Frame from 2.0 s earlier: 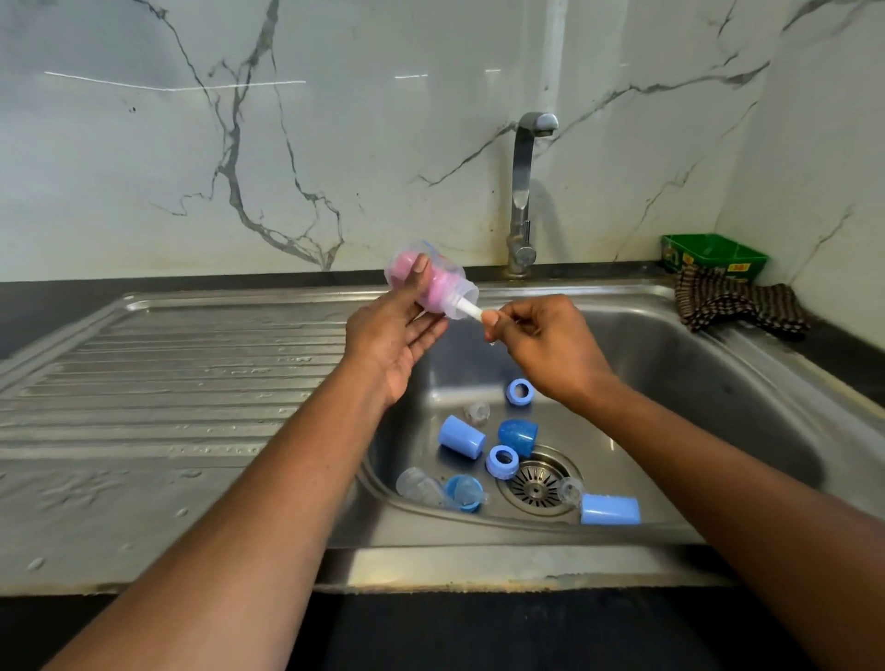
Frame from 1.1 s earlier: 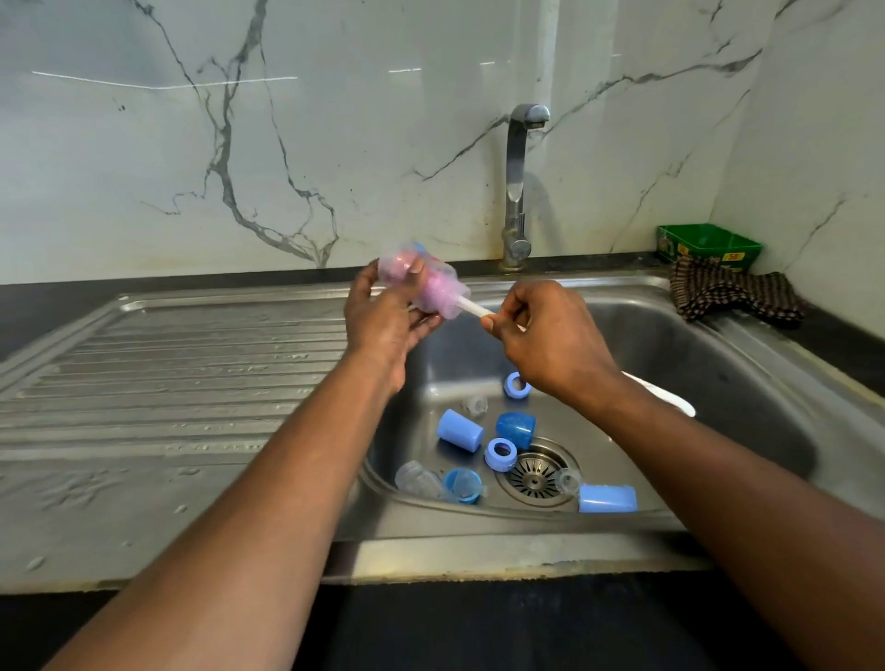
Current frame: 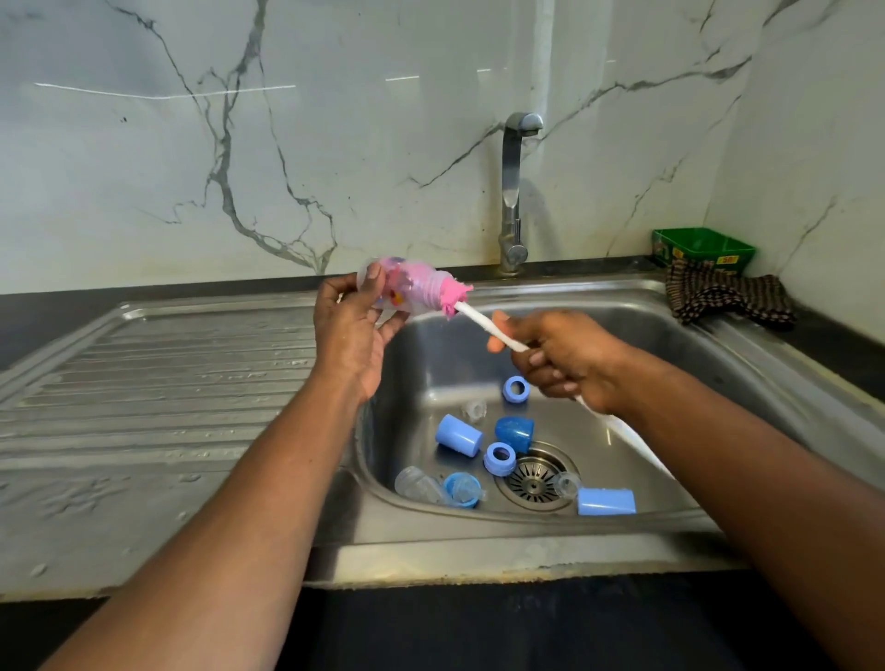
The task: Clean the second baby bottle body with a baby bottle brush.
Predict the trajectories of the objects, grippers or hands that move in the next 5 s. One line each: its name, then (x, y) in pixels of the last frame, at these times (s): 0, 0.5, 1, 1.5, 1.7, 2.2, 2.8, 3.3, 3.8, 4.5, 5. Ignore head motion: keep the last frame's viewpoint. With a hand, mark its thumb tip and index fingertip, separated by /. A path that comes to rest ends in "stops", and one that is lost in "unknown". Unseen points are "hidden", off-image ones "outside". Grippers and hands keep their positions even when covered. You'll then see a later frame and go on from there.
clear baby bottle with blue printed label: (405, 285) (402, 295) (394, 321) (408, 304) (431, 297) (418, 299) (404, 290) (422, 290) (435, 308) (436, 299) (415, 289)
pink sponge bottle brush with white handle: (494, 329) (484, 318) (466, 339) (477, 337) (488, 327) (473, 330) (479, 329) (492, 328) (481, 337) (487, 334) (532, 340)
left hand: (388, 275)/(375, 281) (382, 268)/(377, 292) (396, 273)/(383, 302) (388, 254)/(376, 286) (422, 288)/(408, 295) (423, 273)/(406, 284) (384, 253)/(382, 274) (388, 272)/(392, 278) (443, 269)/(414, 283) (438, 266)/(409, 275) (451, 274)/(387, 247)
right hand: (499, 318)/(491, 352) (491, 307)/(496, 339) (470, 345)/(496, 358) (485, 335)/(502, 359) (496, 318)/(500, 348) (480, 332)/(494, 359) (479, 337)/(487, 369) (488, 325)/(485, 360) (482, 351)/(486, 349) (487, 356)/(497, 347) (540, 355)/(549, 363)

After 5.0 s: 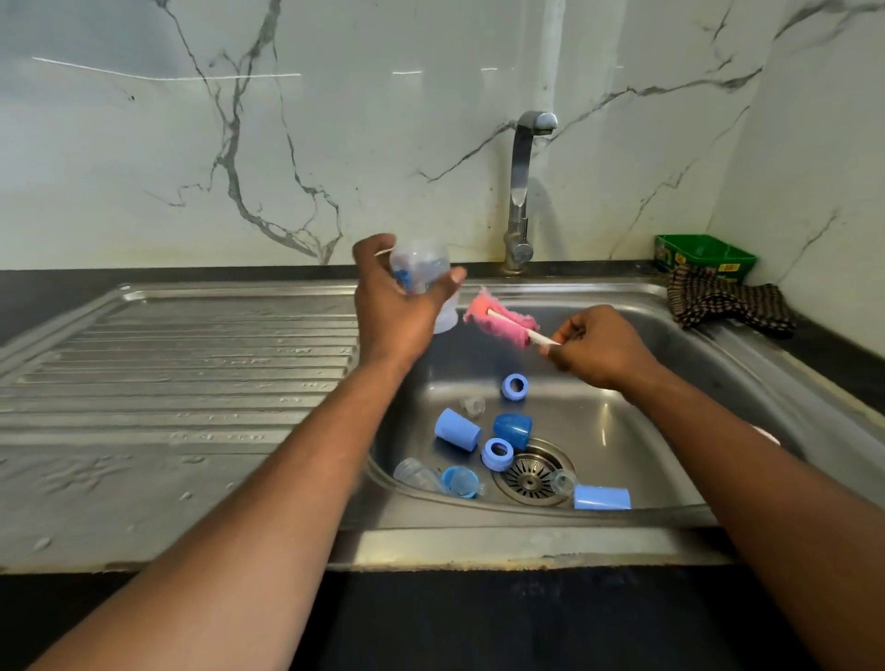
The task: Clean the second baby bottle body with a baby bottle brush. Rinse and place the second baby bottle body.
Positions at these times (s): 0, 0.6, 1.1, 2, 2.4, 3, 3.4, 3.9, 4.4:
clear baby bottle with blue printed label: (425, 279) (476, 315) (542, 315) (569, 307) (564, 306) (543, 287) (514, 288) (510, 287) (528, 293)
pink sponge bottle brush with white handle: (536, 336) (570, 285) (593, 296) (616, 325) (611, 319) (603, 309) (594, 315) (591, 298) (589, 304)
left hand: (461, 266)/(398, 237) (515, 304)/(478, 277) (566, 350)/(560, 280) (520, 229)/(520, 220) (532, 242)/(508, 262) (523, 250)/(537, 294) (483, 266)/(519, 294) (493, 283)/(521, 295) (534, 282)/(513, 272)
right hand: (545, 351)/(553, 359) (576, 282)/(567, 312) (547, 283)/(571, 302) (575, 284)/(581, 315) (573, 286)/(575, 319) (573, 307)/(579, 320) (567, 317)/(573, 326) (547, 293)/(570, 298) (553, 266)/(560, 301)

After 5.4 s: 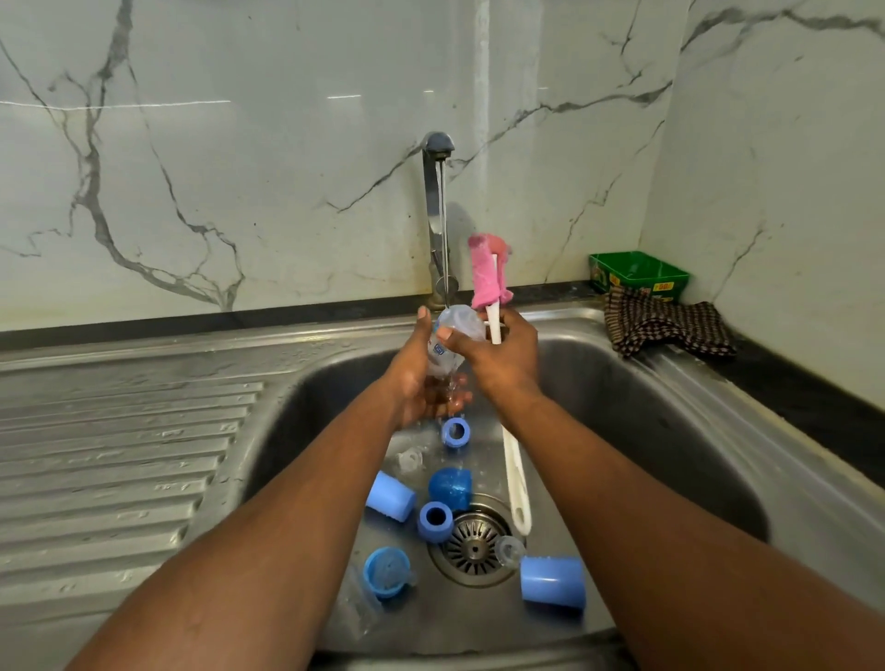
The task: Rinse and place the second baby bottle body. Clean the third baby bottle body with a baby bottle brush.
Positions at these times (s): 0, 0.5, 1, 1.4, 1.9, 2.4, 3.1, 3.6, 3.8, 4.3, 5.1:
clear baby bottle with blue printed label: (454, 339) (450, 347) (341, 340) outside outside outside outside outside outside outside hidden
pink sponge bottle brush with white handle: (495, 327) (478, 323) (384, 392) (124, 506) outside outside (454, 393) (529, 417) (511, 430) (551, 381) (507, 348)
plain clear baby bottle: (355, 602) (355, 602) (355, 602) hidden hidden hidden hidden hidden (327, 601) (403, 397) (457, 342)
left hand: (425, 305)/(467, 354) (450, 313)/(469, 337) (321, 299)/(318, 327) outside outside outside (308, 461)/(306, 411) (458, 566)/(444, 538) (384, 605)/(348, 549) (426, 394)/(406, 369) (426, 304)/(474, 355)
right hand: (442, 331)/(470, 312) (432, 338)/(447, 327) (337, 400)/(401, 404) (50, 532)/(80, 441) outside outside (444, 414)/(429, 374) (516, 429)/(522, 419) (510, 432)/(511, 430) (547, 382)/(559, 395) (493, 345)/(496, 371)

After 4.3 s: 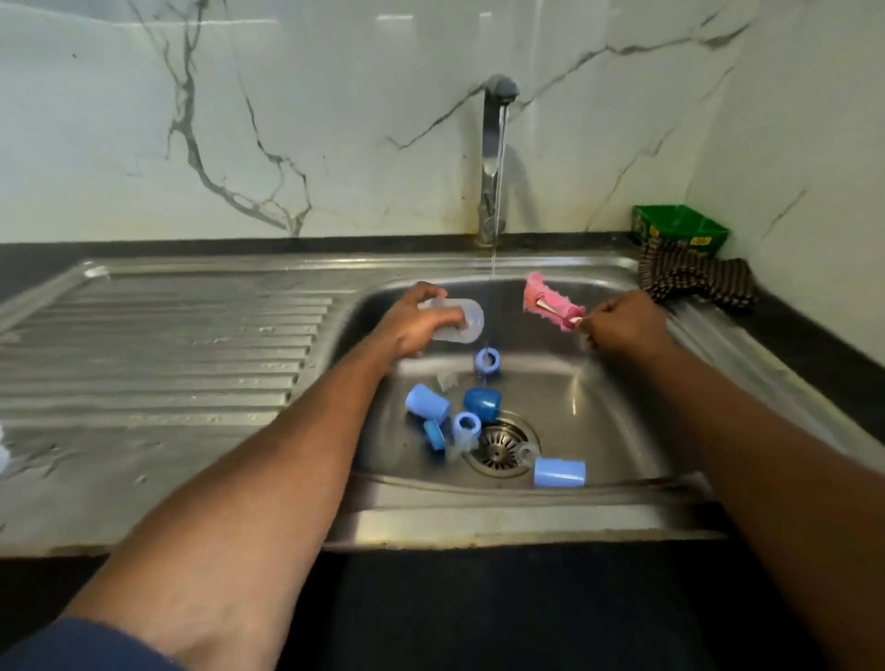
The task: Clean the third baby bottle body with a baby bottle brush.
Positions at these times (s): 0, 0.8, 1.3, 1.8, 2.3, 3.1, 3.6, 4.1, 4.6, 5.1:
pink sponge bottle brush with white handle: (578, 321) (542, 289) (555, 289) (535, 282) (536, 285) (548, 281) (547, 278) (574, 266) (571, 258) (546, 265)
plain clear baby bottle: (452, 320) (499, 279) (523, 262) (487, 270) (460, 258) (490, 261) (471, 248) (480, 253) (511, 266) (522, 299)
left hand: (469, 321)/(453, 301) (474, 245)/(511, 295) (527, 265)/(515, 269) (476, 246)/(507, 269) (453, 232)/(479, 250) (495, 239)/(468, 237) (449, 238)/(469, 249) (454, 243)/(483, 259) (486, 245)/(509, 265) (483, 304)/(490, 306)
right hand: (574, 321)/(583, 333) (530, 286)/(530, 308) (552, 297)/(541, 309) (536, 292)/(528, 309) (534, 292)/(526, 302) (538, 280)/(542, 295) (528, 281)/(538, 283) (532, 269)/(537, 257) (517, 259)/(533, 256) (497, 290)/(519, 299)

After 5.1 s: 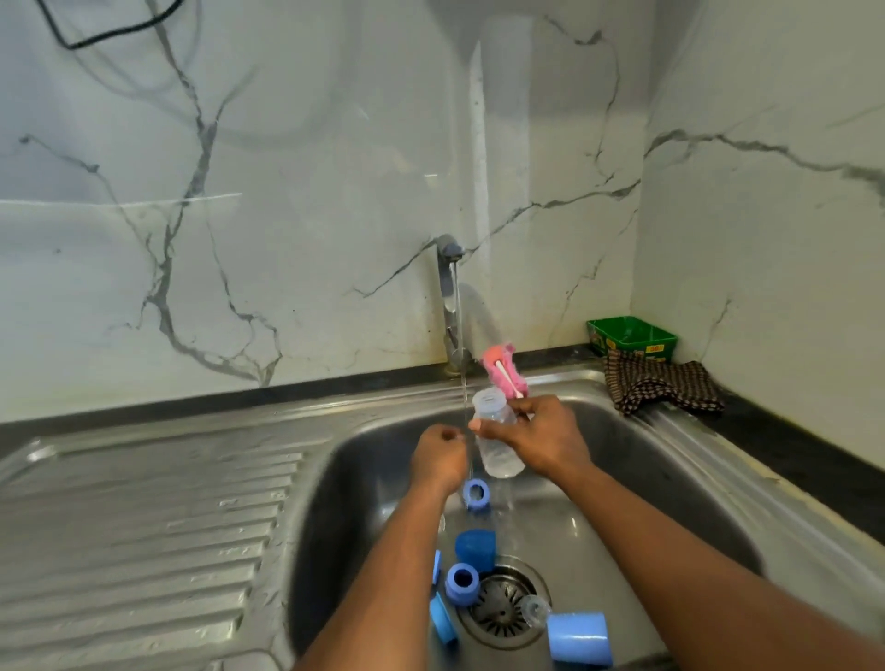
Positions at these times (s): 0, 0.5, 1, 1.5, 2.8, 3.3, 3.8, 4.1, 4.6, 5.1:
pink sponge bottle brush with white handle: (516, 392) (508, 388) (526, 406) (542, 406) (536, 413) (550, 399) (547, 391) (493, 419) (438, 418) (449, 408)
plain clear baby bottle: (498, 433) (476, 421) (483, 440) (484, 415) (467, 479) (464, 430) (442, 422) (424, 452) (385, 415) (403, 404)
left hand: (461, 436)/(469, 437) (435, 432)/(445, 432) (452, 409)/(462, 423) (486, 405)/(496, 408) (450, 480)/(474, 439) (481, 418)/(450, 417) (436, 401)/(420, 401) (397, 427)/(408, 449) (375, 417)/(375, 419) (393, 416)/(405, 410)
right hand: (472, 423)/(496, 428) (467, 411)/(482, 406) (473, 425)/(490, 430) (494, 400)/(501, 408) (536, 421)/(557, 400) (549, 398)/(549, 403) (513, 378)/(520, 388) (461, 420)/(450, 373) (428, 427)/(413, 383) (446, 427)/(425, 377)

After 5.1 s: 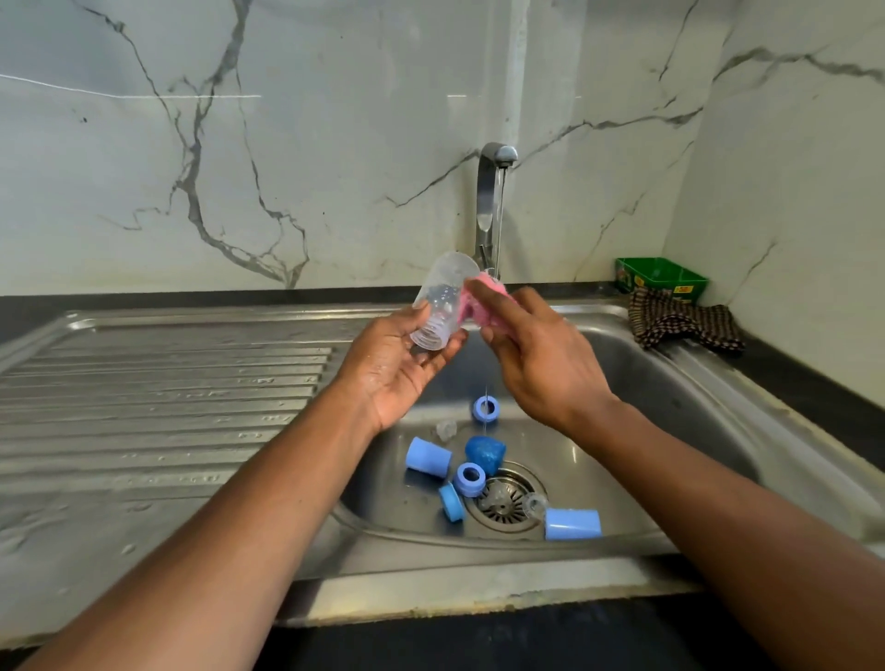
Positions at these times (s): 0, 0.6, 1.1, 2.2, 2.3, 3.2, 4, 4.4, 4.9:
pink sponge bottle brush with white handle: (491, 307) (463, 299) (463, 309) (450, 342) (465, 324) (468, 294) (426, 321) (456, 279) (468, 287)
plain clear baby bottle: (444, 300) (448, 335) (427, 334) (419, 338) (432, 333) (437, 322) (424, 310) (443, 296) (448, 314)
left hand: (433, 309)/(444, 307) (452, 354)/(451, 322) (444, 349)/(428, 303) (431, 362)/(420, 267) (429, 357)/(419, 264) (418, 318)/(420, 313) (397, 321)/(412, 296) (431, 308)/(444, 305) (465, 347)/(461, 342)
right hand: (486, 325)/(470, 274) (470, 315)/(458, 265) (458, 327)/(445, 286) (439, 351)/(428, 320) (460, 331)/(452, 305) (468, 314)/(452, 280) (436, 343)/(415, 308) (465, 305)/(454, 259) (478, 311)/(459, 268)

